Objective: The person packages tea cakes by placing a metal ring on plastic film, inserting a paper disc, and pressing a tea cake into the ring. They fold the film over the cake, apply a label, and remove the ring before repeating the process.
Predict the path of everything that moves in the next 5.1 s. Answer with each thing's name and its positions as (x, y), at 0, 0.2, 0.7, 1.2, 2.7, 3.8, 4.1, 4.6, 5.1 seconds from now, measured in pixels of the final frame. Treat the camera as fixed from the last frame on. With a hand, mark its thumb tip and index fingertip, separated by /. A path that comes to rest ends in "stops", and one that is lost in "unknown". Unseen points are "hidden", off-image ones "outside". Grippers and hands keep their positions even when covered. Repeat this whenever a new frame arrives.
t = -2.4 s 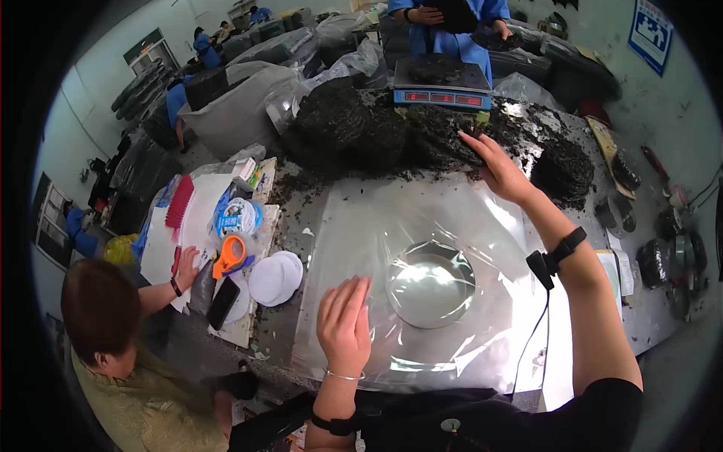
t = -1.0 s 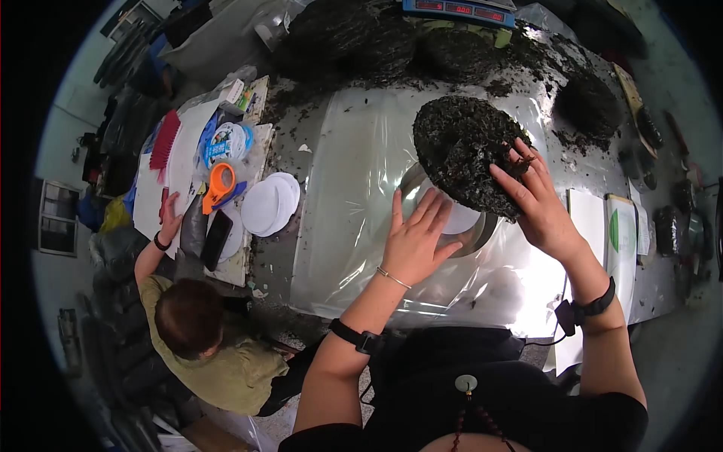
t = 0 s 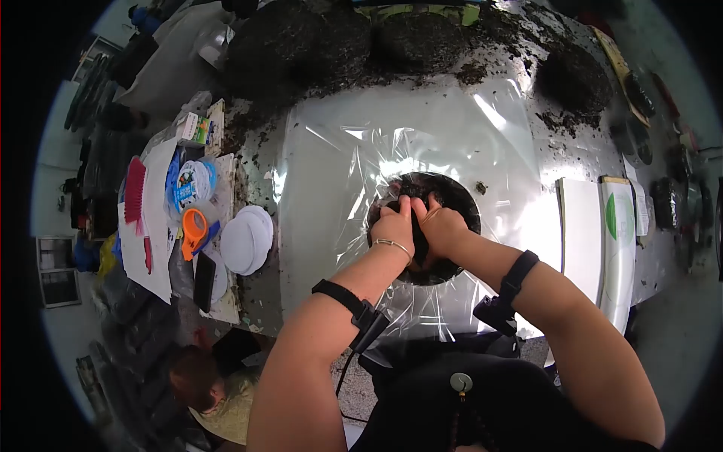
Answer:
dark round tea cake: (418, 40) (418, 40) (418, 40) (411, 37) (459, 273) (422, 229) (427, 227) (424, 227) (419, 211)
left hand: (403, 254)/(400, 196) (412, 260)/(399, 207) (400, 205)/(391, 169) (370, 212)/(355, 183) (347, 258)/(362, 233) (426, 274)/(406, 182) (420, 258)/(405, 192) (423, 220)/(401, 170) (422, 217)/(402, 170)
right hand: (433, 269)/(420, 206) (432, 246)/(420, 212) (431, 154)/(443, 158) (430, 60)/(416, 31) (522, 262)/(506, 232) (441, 259)/(422, 197) (443, 246)/(423, 200) (449, 191)/(460, 177) (416, 74)/(410, 40)

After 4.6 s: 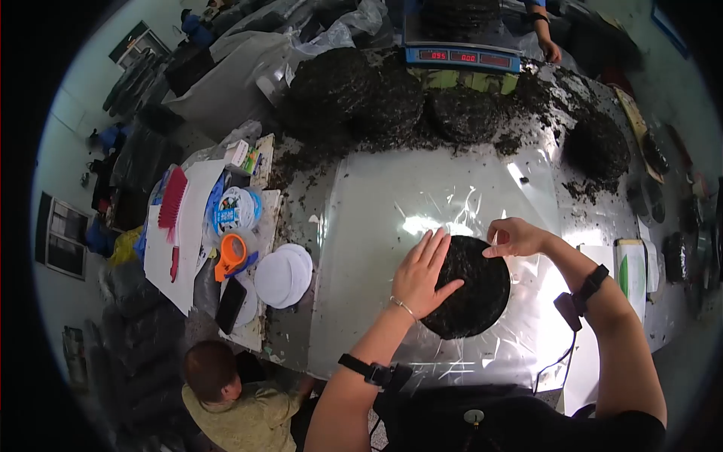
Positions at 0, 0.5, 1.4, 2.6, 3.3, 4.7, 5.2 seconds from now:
dark round tea cake: (461, 286) (458, 271) hidden hidden hidden hidden hidden
dark round tea cake: (464, 113) (460, 109) (470, 291) (465, 291) (461, 284) (455, 290) (455, 290)
clear plastic film sheet: (455, 282) (455, 282) (455, 282) (455, 282) (455, 282) (454, 268) (457, 292)
left hand: (460, 280)/(447, 234) (460, 277)/(447, 234) (406, 311)/(401, 296) (489, 300)/(494, 261) (485, 295)/(478, 254) (450, 273)/(422, 212) (451, 288)/(452, 281)
right hand: (484, 255)/(493, 242) (459, 141)/(456, 107) (496, 325)/(470, 308) (503, 300)/(511, 282) (542, 313)/(573, 295) (463, 300)/(456, 277) (457, 296)/(470, 266)

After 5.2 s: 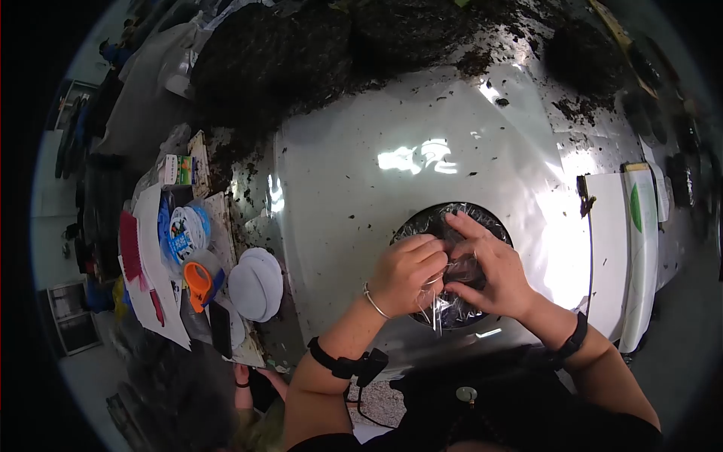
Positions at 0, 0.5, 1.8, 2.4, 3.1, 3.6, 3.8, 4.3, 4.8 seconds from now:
metal ring mold: (452, 266) (452, 266) (452, 266) (452, 266) (452, 266) (452, 266) (442, 267) (455, 301) (464, 273)
green and white round label: hidden hidden (640, 203) (694, 246) (446, 274) (444, 270) (444, 273) (468, 278) (468, 278)
left hand: (440, 272)/(440, 264) (451, 274)/(453, 227) (473, 294)/(472, 242) (476, 292)/(469, 242) (466, 291)/(460, 258) (424, 340)/(406, 310) (361, 258)/(377, 241) (584, 374)/(605, 317) (416, 262)/(404, 268)
right hand: (450, 283)/(460, 244) (458, 289)/(447, 256) (630, 219)/(633, 204) (701, 262)/(698, 251) (442, 275)/(437, 225) (395, 295)/(383, 252) (393, 309)/(380, 266) (427, 321)/(406, 290) (435, 335)/(421, 296)

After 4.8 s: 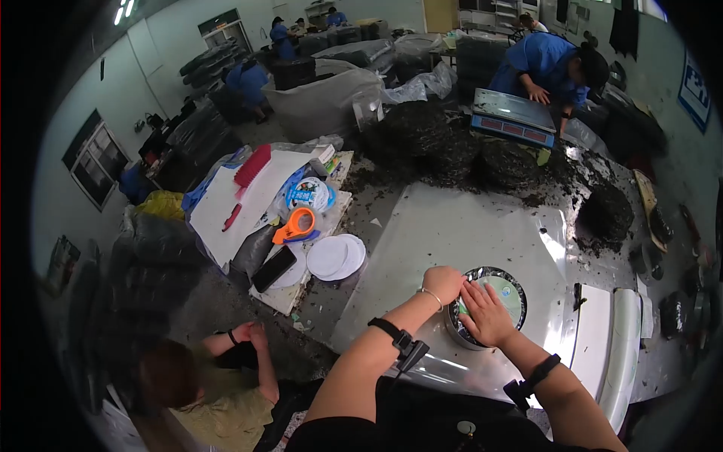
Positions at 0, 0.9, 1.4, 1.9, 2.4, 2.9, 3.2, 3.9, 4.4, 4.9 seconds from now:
metal ring mold: (485, 310) (562, 341) (530, 417) (505, 396) (509, 321) (498, 331) (507, 319) stops
left hand: (464, 278)/(452, 284) (481, 305)/(458, 291) (539, 382)/(553, 361) (431, 340)/(431, 305) (438, 331)/(442, 296) (434, 327)/(435, 303) (382, 382)/(378, 383) (389, 360)/(388, 358) (400, 407)/(395, 403) (458, 393)/(460, 389)
right hand: (460, 320)/(463, 289) (538, 334)/(539, 315) (561, 403)/(528, 428) (487, 404)/(470, 435) (478, 348)/(472, 359) (487, 373)/(486, 368) (509, 390)/(515, 381) (509, 394)/(514, 385) (504, 433)/(500, 433) (507, 363)/(518, 351)

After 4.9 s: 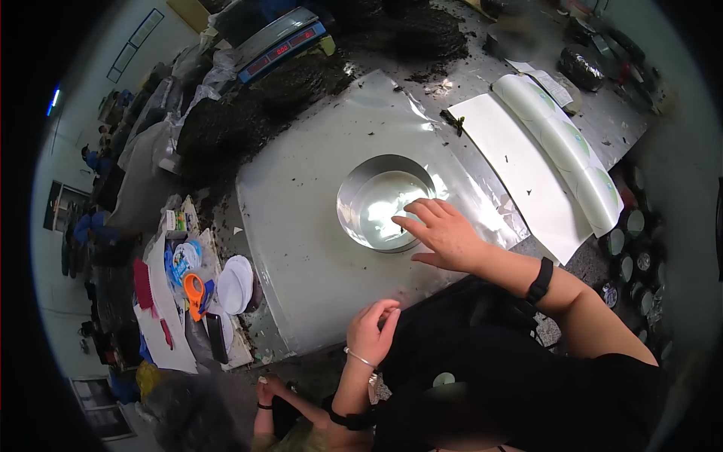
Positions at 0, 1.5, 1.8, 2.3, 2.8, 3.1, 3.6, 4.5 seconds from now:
metal ring mold: (387, 203) (387, 203) (387, 203) (336, 187) (332, 193) stops
clear plastic film sheet: (367, 209) (339, 203) (352, 205) (341, 212) (336, 201) stops
round paper disc: hidden (223, 293) (223, 293) (223, 293) (226, 286) (232, 296) (227, 288) (211, 267)
left hand: (397, 311)/(396, 305) (410, 165)/(417, 177) (428, 209)/(426, 204) (318, 215)/(287, 212) (237, 287)/(237, 289) (240, 299)/(242, 304) (228, 288)/(229, 294) (198, 276)/(197, 279)
right hand: (410, 248)/(409, 230) (391, 289)/(373, 276) (388, 264)/(386, 264) (347, 161)/(349, 142) (359, 86)/(356, 85) (291, 92)/(273, 67) (304, 100)/(283, 83) (292, 88)/(286, 80)

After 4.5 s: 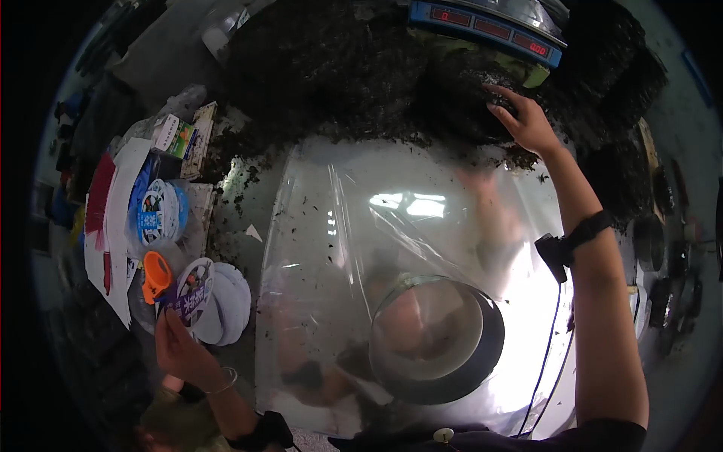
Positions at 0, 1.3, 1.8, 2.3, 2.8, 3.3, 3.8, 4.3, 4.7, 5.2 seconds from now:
dark round tea cake: (469, 96) (446, 366) (434, 330) (442, 345) (442, 345) (442, 345) (442, 345) (442, 345) hidden hidden
dark round tea cake: hidden (482, 99) (482, 99) (482, 99) (479, 96) (508, 63) (473, 98) (581, 265) (438, 387) (443, 342)
left hand: (169, 311)/(166, 305) (425, 392)/(417, 336) (416, 364)/(415, 299) (435, 326)/(433, 281) (432, 319)/(436, 280) (407, 343)/(402, 322) (419, 328)/(420, 302) (305, 386)/(275, 348) (421, 403)/(424, 330) (424, 363)/(429, 308)
right hand: (490, 109)/(487, 86) (454, 426)/(457, 378) (444, 365)/(438, 298) (469, 252)/(466, 267) (493, 131)/(478, 88) (543, 103)/(521, 42) (470, 136)/(473, 89) (568, 306)/(612, 285) (459, 423)/(443, 393) (448, 368)/(446, 308)

